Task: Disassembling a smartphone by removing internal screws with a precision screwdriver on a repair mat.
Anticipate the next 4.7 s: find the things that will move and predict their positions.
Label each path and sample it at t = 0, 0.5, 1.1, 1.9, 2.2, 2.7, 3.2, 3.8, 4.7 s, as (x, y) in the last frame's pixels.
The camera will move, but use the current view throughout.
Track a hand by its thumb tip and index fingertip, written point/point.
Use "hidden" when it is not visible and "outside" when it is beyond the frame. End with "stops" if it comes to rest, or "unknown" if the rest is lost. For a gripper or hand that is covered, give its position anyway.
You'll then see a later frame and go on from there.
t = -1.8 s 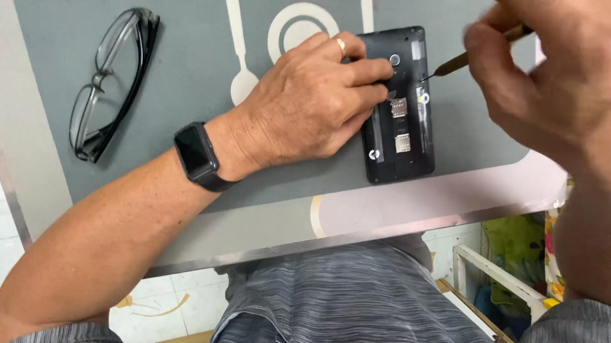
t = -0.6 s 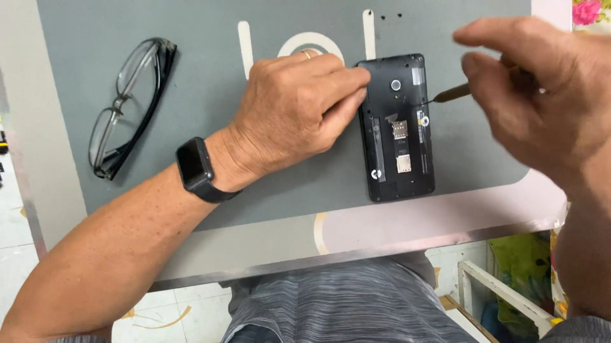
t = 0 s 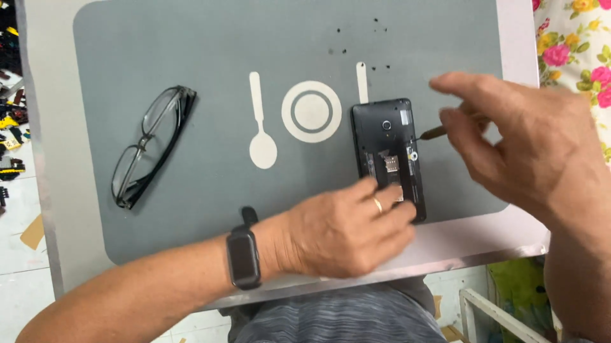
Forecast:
gold precision screwdriver: (439, 131) (433, 133) (456, 127) (440, 132) (439, 136) (467, 122) (439, 135) (434, 133) (448, 58)
left hand: (408, 240)/(397, 230) (394, 230)/(385, 232) (396, 229)/(384, 232) (392, 186)/(381, 184) (385, 181)/(383, 173) (370, 161)/(382, 158) (376, 163)/(381, 159) (373, 164)/(380, 158) (368, 160)/(376, 160)
right hand: (449, 107)/(438, 85) (449, 126)/(429, 94) (449, 117)/(441, 94) (448, 114)/(444, 96) (445, 120)/(446, 102) (436, 117)/(459, 120) (463, 117)/(439, 104) (443, 115)/(436, 93) (460, 40)/(483, 48)

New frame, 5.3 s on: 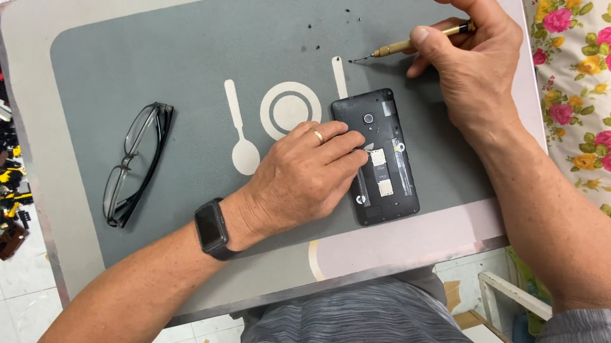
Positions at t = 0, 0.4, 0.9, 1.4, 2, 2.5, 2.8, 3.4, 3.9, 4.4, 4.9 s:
gold precision screwdriver: (405, 45) (406, 50) (490, 176) (466, 216) (454, 220) hidden hidden hidden hidden (421, 224) hidden
right hand: (416, 31)/(431, 2) (417, 33)/(431, 45) (506, 162)/(545, 123) (456, 216)/(462, 182) (437, 218)/(443, 192) (424, 234)/(417, 216) (431, 234)/(414, 223) (417, 228)/(417, 206) (436, 232)/(408, 210) (420, 231)/(411, 196) (436, 225)/(408, 212)

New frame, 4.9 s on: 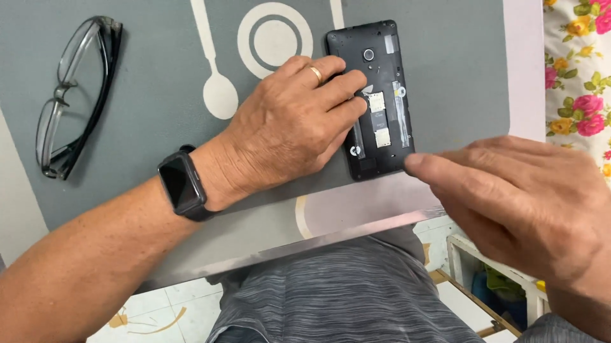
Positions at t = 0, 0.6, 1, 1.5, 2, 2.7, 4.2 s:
right hand: (443, 171)/(413, 157) (450, 168)/(413, 151) (445, 198)/(412, 175) (435, 170)/(423, 153) (436, 178)/(411, 160) (439, 178)/(409, 159) (437, 168)/(446, 133)

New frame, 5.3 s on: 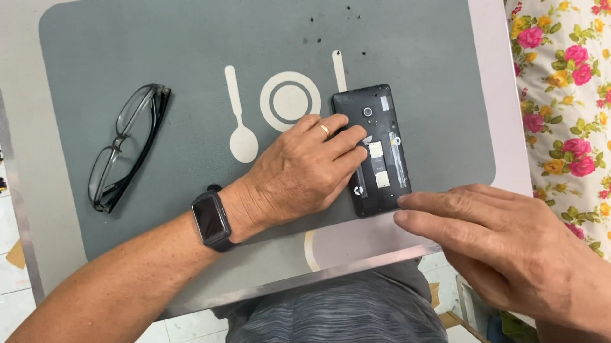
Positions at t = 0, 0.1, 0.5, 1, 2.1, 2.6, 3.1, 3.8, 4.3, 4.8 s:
right hand: (445, 238)/(404, 214) (432, 228)/(410, 203) (431, 217)/(409, 190) (430, 226)/(411, 199) (405, 242)/(388, 215) (431, 232)/(400, 211) (427, 229)/(402, 205) (413, 214)/(414, 188) (430, 208)/(408, 196) (426, 211)/(420, 188)

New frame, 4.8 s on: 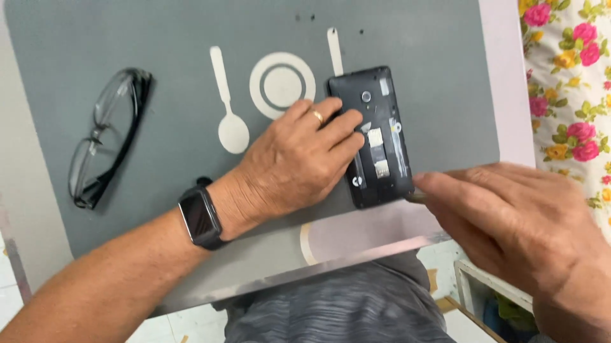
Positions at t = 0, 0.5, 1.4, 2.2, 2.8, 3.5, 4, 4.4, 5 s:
gold precision screwdriver: (417, 197) (425, 199) hidden hidden (499, 72) outside outside stops
left hand: (347, 135)/(344, 142) (348, 137)/(346, 141) (349, 138)/(344, 142) (350, 141)/(346, 141) (348, 136)/(349, 134) stops
right hand: (428, 202)/(423, 178) (449, 206)/(436, 202) (438, 208)/(410, 189) (428, 208)/(406, 197) (539, 33)/(534, 96) outside outside outside outside

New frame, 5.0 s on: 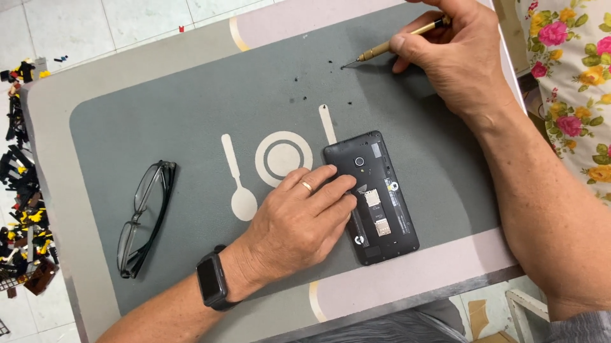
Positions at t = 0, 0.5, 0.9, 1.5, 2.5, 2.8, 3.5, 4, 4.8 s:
gold precision screwdriver: (386, 47) (426, 99) (429, 111) (426, 112) (432, 105) (430, 103) (445, 97) (452, 91) (437, 98)
tiny black screw: (342, 68) (378, 119) (382, 133) (381, 134) (383, 126) (383, 123) (397, 115) (409, 109) (394, 104)
left hand: (345, 204)/(349, 199) (344, 203)/(348, 199) (345, 204)/(349, 199) (345, 203)/(348, 200) (345, 202)/(349, 199) (351, 190)/(357, 181) (374, 112)/(360, 127) (362, 101)/(351, 114) (355, 195)/(357, 190)
right hand: (396, 44)/(396, 3) (432, 88)/(444, 49) (438, 94)/(447, 63) (436, 91)/(441, 67) (444, 81)/(442, 67) (444, 87)/(446, 53) (469, 90)/(462, 41) (478, 79)/(473, 40) (460, 82)/(463, 56)

